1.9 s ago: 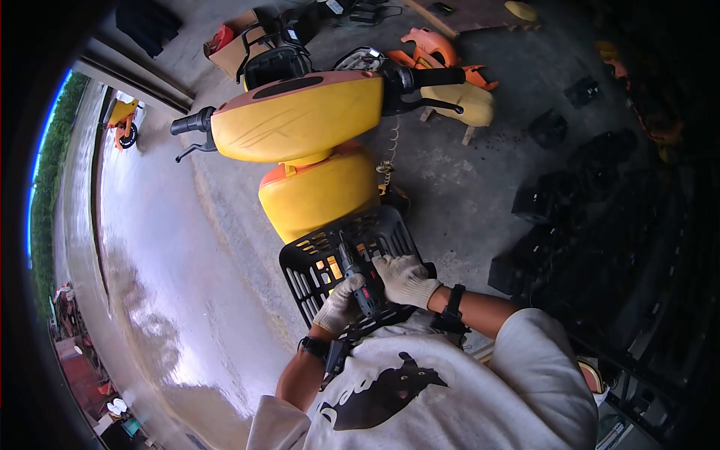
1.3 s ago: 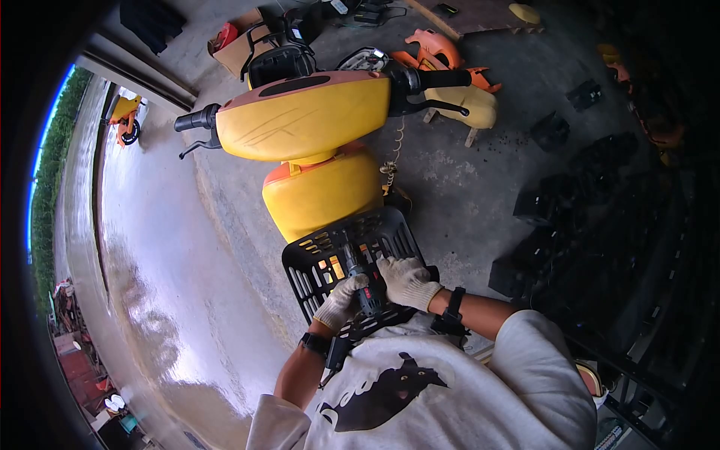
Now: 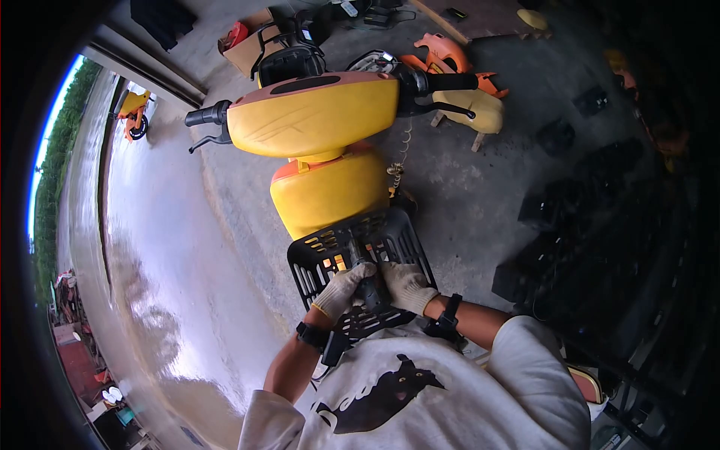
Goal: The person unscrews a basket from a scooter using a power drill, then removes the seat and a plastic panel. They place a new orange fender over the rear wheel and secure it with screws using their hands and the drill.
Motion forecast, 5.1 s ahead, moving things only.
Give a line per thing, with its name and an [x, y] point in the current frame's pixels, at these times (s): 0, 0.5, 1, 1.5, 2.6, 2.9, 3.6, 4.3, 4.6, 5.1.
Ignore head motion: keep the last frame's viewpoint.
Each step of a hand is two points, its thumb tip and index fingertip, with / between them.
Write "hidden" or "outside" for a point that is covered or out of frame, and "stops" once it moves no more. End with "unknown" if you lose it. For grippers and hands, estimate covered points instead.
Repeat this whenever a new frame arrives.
left hand: [372, 267]/[373, 272] [377, 276]/[376, 285] [354, 286]/[358, 282] unknown
right hand: [383, 288]/[385, 270] [388, 281]/[385, 264] [372, 273]/[364, 258] unknown

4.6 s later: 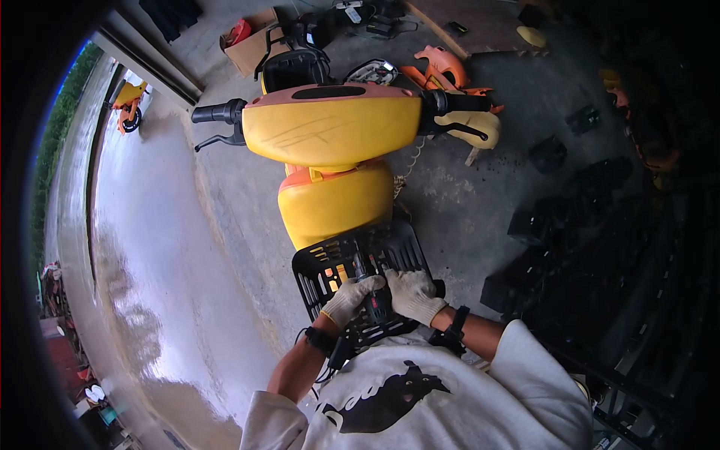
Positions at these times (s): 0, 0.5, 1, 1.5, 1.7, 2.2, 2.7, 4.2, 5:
blue cordless power drill: [374, 292] [372, 293] [357, 278] [368, 288] [372, 292] [374, 296] [372, 298] [373, 291] [407, 300]
left hand: [381, 281]/[383, 281] [385, 283]/[377, 291] [363, 290]/[364, 302] [366, 302]/[369, 309] [376, 290]/[376, 298] [380, 286]/[381, 286] [378, 288]/[377, 289] [347, 246]/[351, 253] [336, 262]/[344, 247]
right hand: [394, 287]/[393, 279] [392, 290]/[394, 283] [392, 291]/[390, 282] [392, 290]/[389, 281] [394, 291]/[393, 280] [396, 290]/[396, 282] [396, 291]/[396, 282] [396, 290]/[395, 283] [425, 313]/[421, 293]

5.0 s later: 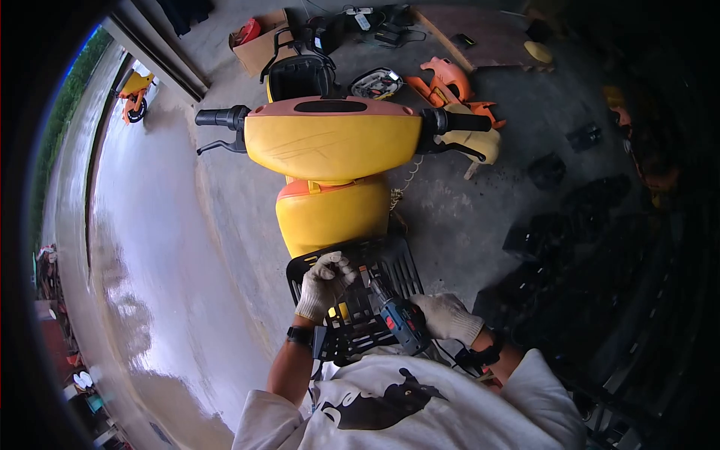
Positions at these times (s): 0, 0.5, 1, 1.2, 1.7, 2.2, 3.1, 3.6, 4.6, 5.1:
blue cordless power drill: [397, 314] [401, 312] [430, 264] [421, 271] [421, 263] [421, 265] [422, 265] [416, 304] [390, 307] [391, 306]
left hand: [329, 272]/[339, 259] [313, 290]/[321, 275] [300, 284]/[296, 288] stops
right hand: [414, 327]/[411, 307] [416, 328]/[415, 304] [421, 279]/[434, 269] [414, 283]/[423, 277] [412, 278]/[424, 271] [412, 278]/[424, 271] [414, 279]/[422, 274] [413, 325]/[414, 308] [395, 322]/[392, 310] [396, 321]/[395, 311]

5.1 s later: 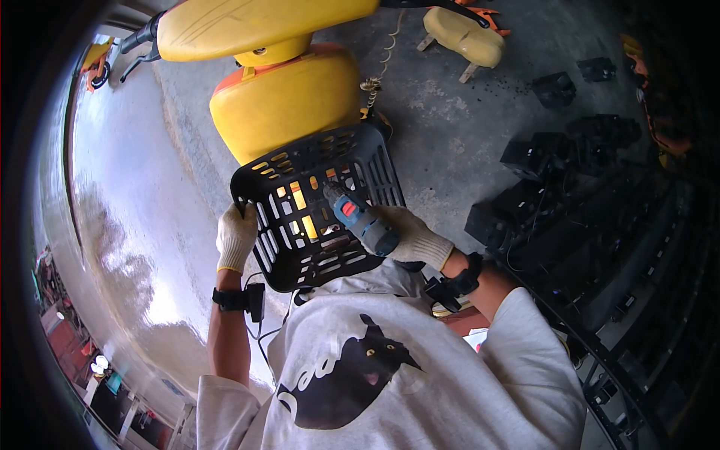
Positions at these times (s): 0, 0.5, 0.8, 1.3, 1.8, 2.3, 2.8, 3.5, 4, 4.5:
blue cordless power drill: [360, 218] [360, 220] [359, 218] [356, 223] [359, 224] [379, 220] [389, 270] [374, 265] [369, 267] [372, 257]
left hand: [251, 202]/[246, 211] [251, 204]/[247, 212] [251, 202]/[248, 211] [250, 201]/[248, 209] [249, 202]/[246, 208] [202, 216]/[219, 216] [225, 248]/[234, 204] [250, 244]/[255, 216] [246, 255]/[261, 234] [239, 270]/[263, 249]
right hand: [366, 239]/[366, 224] [365, 238]/[365, 224] [363, 239]/[364, 223] [364, 245]/[363, 224] [367, 245]/[369, 229] [378, 249]/[381, 227] [394, 305]/[380, 288] [375, 295]/[360, 275] [367, 257]/[341, 263] [364, 300]/[348, 275]

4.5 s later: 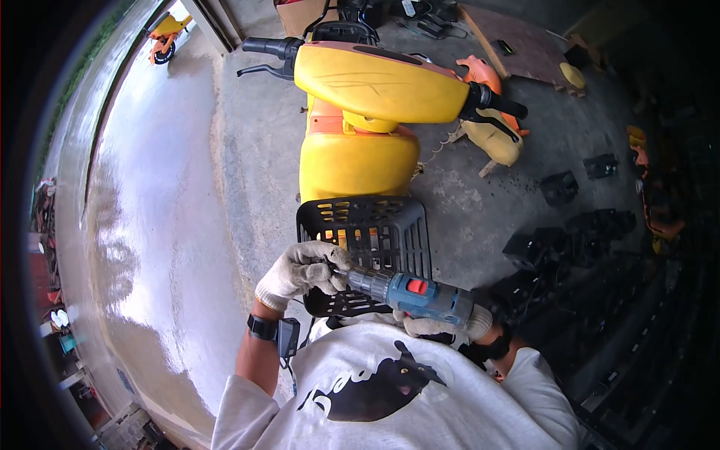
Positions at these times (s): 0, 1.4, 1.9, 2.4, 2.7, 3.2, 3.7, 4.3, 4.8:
blue cordless power drill: [414, 294] [416, 290] [399, 302] [402, 304] [407, 301] [407, 300] [406, 299] [407, 299] [405, 293]
left hand: [328, 271]/[343, 263] [342, 253]/[352, 244] [344, 243]/[353, 237] [331, 233]/[346, 231] [326, 231]/[342, 234] [343, 245]/[350, 227] [348, 241]/[359, 234] [352, 241]/[362, 237] [358, 241]/[368, 236]
right hand: [402, 325]/[391, 305] [419, 276]/[397, 288] [400, 318]/[392, 295] [406, 318]/[398, 294] [405, 320]/[398, 293] [406, 319]/[398, 294] [404, 318]/[398, 291] [403, 318]/[406, 300] [400, 316]/[403, 291]

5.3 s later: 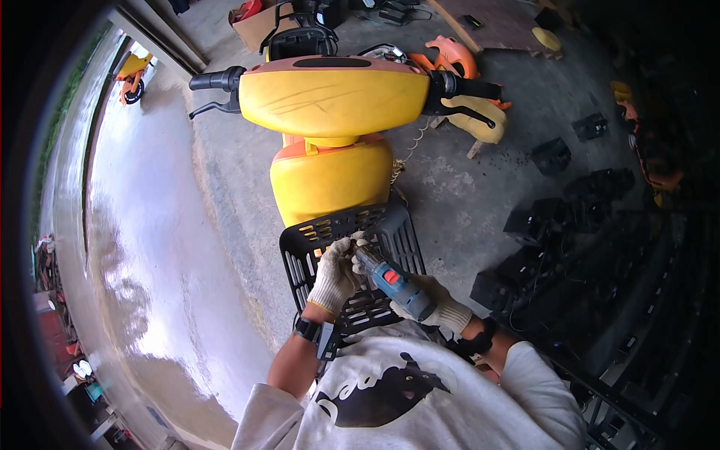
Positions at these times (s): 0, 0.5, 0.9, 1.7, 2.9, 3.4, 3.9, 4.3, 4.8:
blue cordless power drill: [394, 282] [372, 275] [363, 276] stops
left hand: [347, 240]/[358, 235] [349, 226]/[361, 222] [346, 222]/[359, 221] [346, 221]/[355, 220] [345, 222]/[356, 223] [343, 231]/[351, 230] [365, 264]/[356, 272] [369, 266]/[362, 269] [368, 264]/[362, 266]
right hand: [396, 307]/[393, 288] [379, 289]/[380, 273] [380, 291]/[381, 266] [383, 288]/[382, 269] [381, 284]/[383, 270] stops

